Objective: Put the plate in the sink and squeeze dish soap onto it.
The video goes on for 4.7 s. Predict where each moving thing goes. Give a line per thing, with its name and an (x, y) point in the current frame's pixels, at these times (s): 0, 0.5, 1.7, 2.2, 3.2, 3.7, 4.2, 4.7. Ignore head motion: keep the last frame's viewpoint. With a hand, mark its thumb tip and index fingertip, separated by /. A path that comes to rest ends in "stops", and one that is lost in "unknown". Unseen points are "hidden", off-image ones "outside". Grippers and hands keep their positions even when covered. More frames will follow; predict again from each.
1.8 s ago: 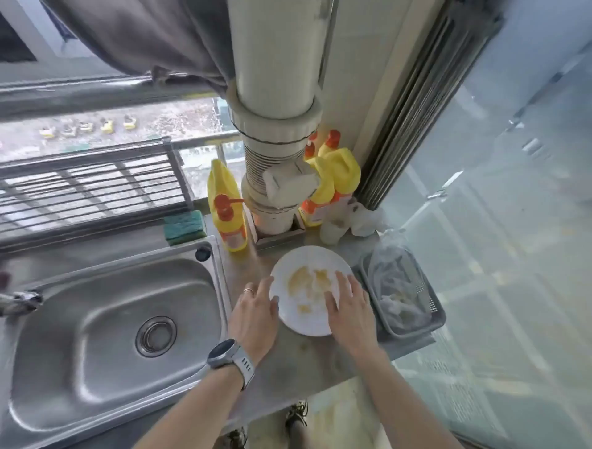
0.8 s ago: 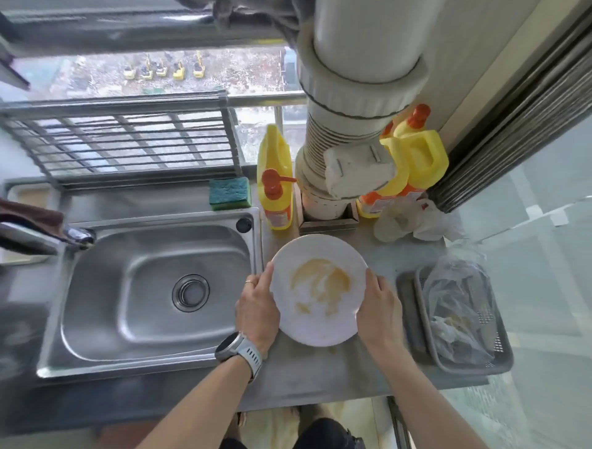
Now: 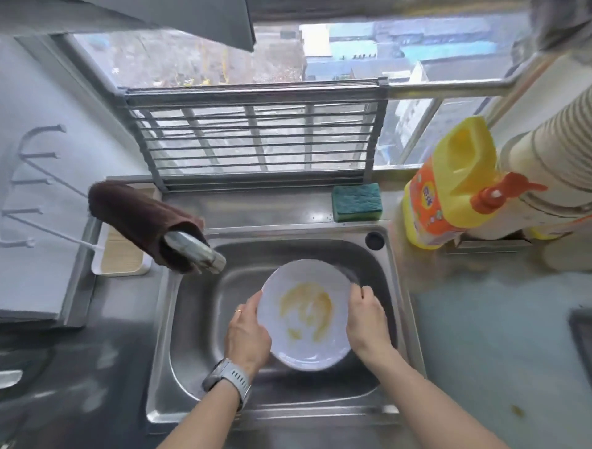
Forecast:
yellow dish soap bottle with orange pump: (453, 188) (453, 188) (453, 188) (447, 193) (244, 325) (255, 326) (256, 326) (252, 332)
left hand: (254, 329)/(262, 292) (270, 332)/(270, 299) (315, 327)/(312, 323) (509, 129)/(473, 143) (237, 315)/(235, 320) (252, 305)/(243, 324) (252, 304)/(244, 320) (244, 313)/(241, 331)
right hand: (364, 314)/(354, 290) (355, 304)/(350, 282) (369, 327)/(371, 322) (531, 177)/(527, 189) (248, 362)/(246, 351) (270, 343)/(271, 337) (274, 339)/(278, 334) (263, 353)/(270, 341)

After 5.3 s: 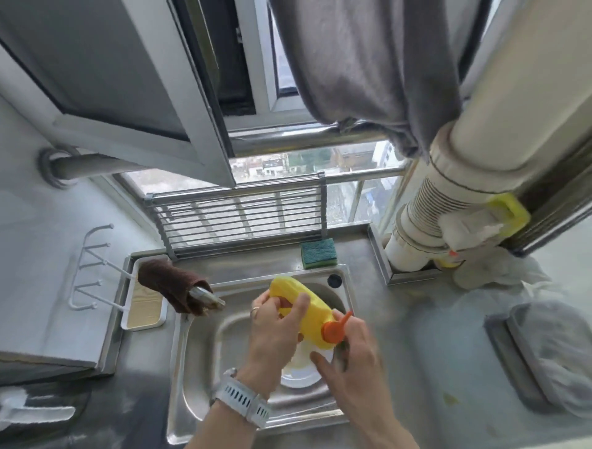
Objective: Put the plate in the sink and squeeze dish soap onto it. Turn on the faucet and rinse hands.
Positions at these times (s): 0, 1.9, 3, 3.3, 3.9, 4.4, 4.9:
yellow dish soap bottle with orange pump: (305, 313) (471, 307) stops
left hand: (307, 294)/(303, 302) (277, 332)/(275, 329) (211, 320)/(198, 314) (214, 314)/(198, 311) (225, 339)/(229, 337) (275, 325)/(288, 327) (306, 254)/(302, 250)
right hand: (311, 355)/(330, 321) (364, 338)/(372, 324) (208, 306)/(208, 298) (207, 305)/(208, 298) (248, 326)/(243, 326) (299, 319)/(300, 313) (321, 262)/(314, 241)

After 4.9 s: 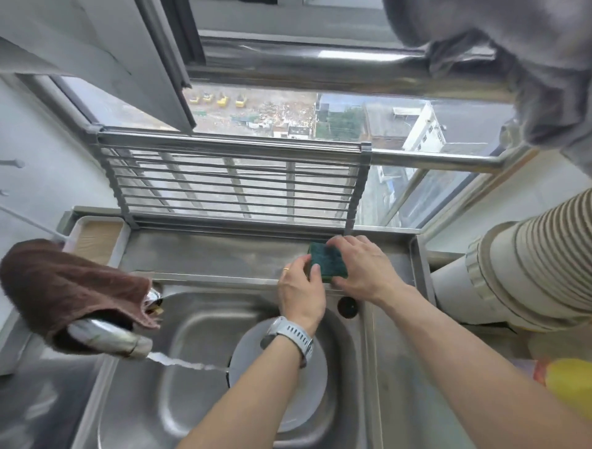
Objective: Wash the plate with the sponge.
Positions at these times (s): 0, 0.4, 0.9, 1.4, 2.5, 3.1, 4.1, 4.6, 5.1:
white round plate: (279, 374) (279, 374) (279, 374) (275, 374) (259, 388) (252, 384) (253, 385) (254, 389) (260, 392)
green sponge: (327, 261) (324, 284) (278, 384) (255, 365) (235, 398) (253, 354) (270, 385) (254, 399) (235, 398)
left hand: (314, 263)/(310, 255) (294, 288)/(300, 274) (221, 385)/(217, 382) (232, 389)/(234, 369) (215, 421)/(221, 385) (212, 418)/(214, 385) (212, 418)/(214, 383) (213, 424)/(217, 388) (220, 428)/(224, 390)
right hand: (333, 279)/(330, 244) (328, 309)/(331, 282) (282, 402)/(278, 363) (256, 370)/(247, 340) (236, 412)/(225, 369) (253, 370)/(245, 332) (266, 400)/(260, 357) (250, 416)/(245, 372) (229, 412)/(227, 371)

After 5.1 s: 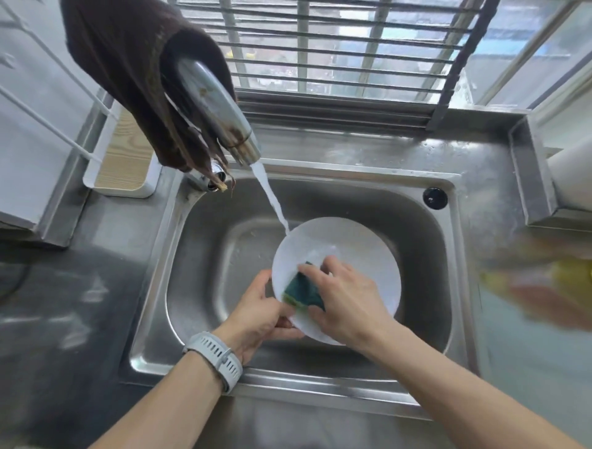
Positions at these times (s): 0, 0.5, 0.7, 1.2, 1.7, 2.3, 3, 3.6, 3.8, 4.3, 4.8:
white round plate: (336, 280) (329, 282) (321, 275) (328, 274) (329, 283) (320, 279) (332, 283) (328, 283) (323, 279) (324, 272) (311, 273)
green sponge: (304, 290) (295, 269) (339, 265) (320, 293) (299, 288) (320, 243) (297, 283) (319, 232) (351, 288) (320, 261) (354, 271)
left hand: (293, 314)/(292, 280) (286, 314)/(287, 281) (282, 307)/(279, 276) (287, 308)/(284, 275) (285, 313)/(288, 280) (278, 308)/(277, 277) (289, 311)/(289, 278) (283, 307)/(285, 277) (284, 300)/(285, 269) (290, 295)/(290, 267) (279, 310)/(276, 275)
right hand: (304, 298)/(298, 258) (297, 275)/(294, 245) (339, 269)/(339, 238) (321, 297)/(318, 256) (295, 291)/(297, 259) (315, 250)/(323, 221) (293, 287)/(296, 256) (317, 242)/(321, 210) (346, 298)/(347, 260) (315, 270)/(322, 241) (349, 273)/(357, 243)

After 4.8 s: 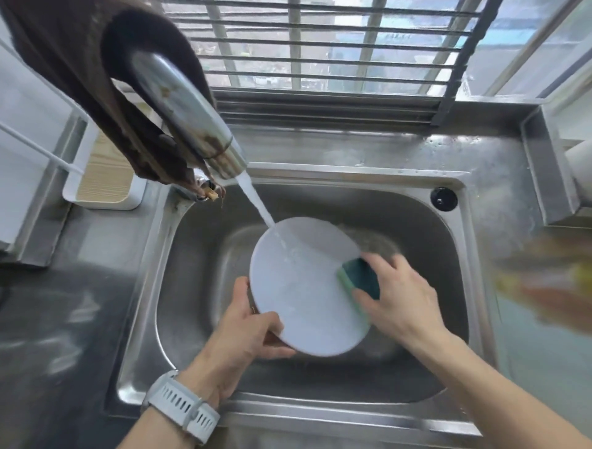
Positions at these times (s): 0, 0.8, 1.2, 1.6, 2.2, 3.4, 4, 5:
white round plate: (312, 286) (314, 276) (301, 286) (301, 279) (297, 292) (318, 271) (328, 275) (306, 282)
green sponge: (359, 280) (315, 313) (398, 272) (404, 275) (337, 286) (285, 242) (332, 303) (380, 317)
left hand: (279, 328)/(274, 289) (270, 277)/(274, 268) (262, 299)/(266, 270) (273, 314)/(282, 290) (296, 280)/(299, 261) (258, 246)/(298, 235) (286, 278)/(295, 265) (255, 281)/(232, 271)
right hand: (353, 283)/(361, 250) (309, 329)/(310, 274) (392, 256)/(363, 245) (393, 256)/(361, 264) (313, 291)/(332, 249) (266, 256)/(282, 217) (315, 328)/(323, 278) (359, 314)/(327, 282)

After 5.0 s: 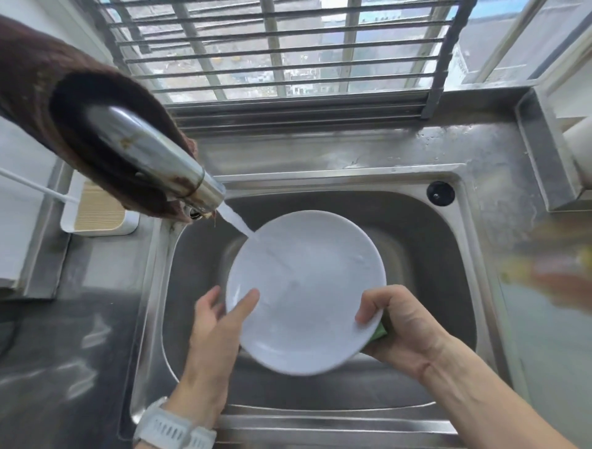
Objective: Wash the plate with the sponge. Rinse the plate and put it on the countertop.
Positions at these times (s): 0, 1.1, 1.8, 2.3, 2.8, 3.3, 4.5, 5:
white round plate: (306, 292) (321, 276) (299, 287) (301, 283) (333, 261) (293, 297) (279, 271) (310, 304)
green sponge: (379, 329) (379, 262) stops
left hand: (256, 295)/(234, 285) (262, 275)/(277, 264) (240, 273)/(256, 265) (246, 272)/(255, 263) (266, 241)/(279, 248) (231, 295)/(244, 313) (275, 254)/(307, 270) (271, 277)/(291, 272)
right hand: (362, 322)/(327, 290) (281, 310)/(271, 269) (307, 287)/(311, 245) (339, 293)/(352, 246) (389, 268)/(384, 250) (341, 249)/(334, 258) (303, 297)/(286, 269) (272, 282)/(248, 252)

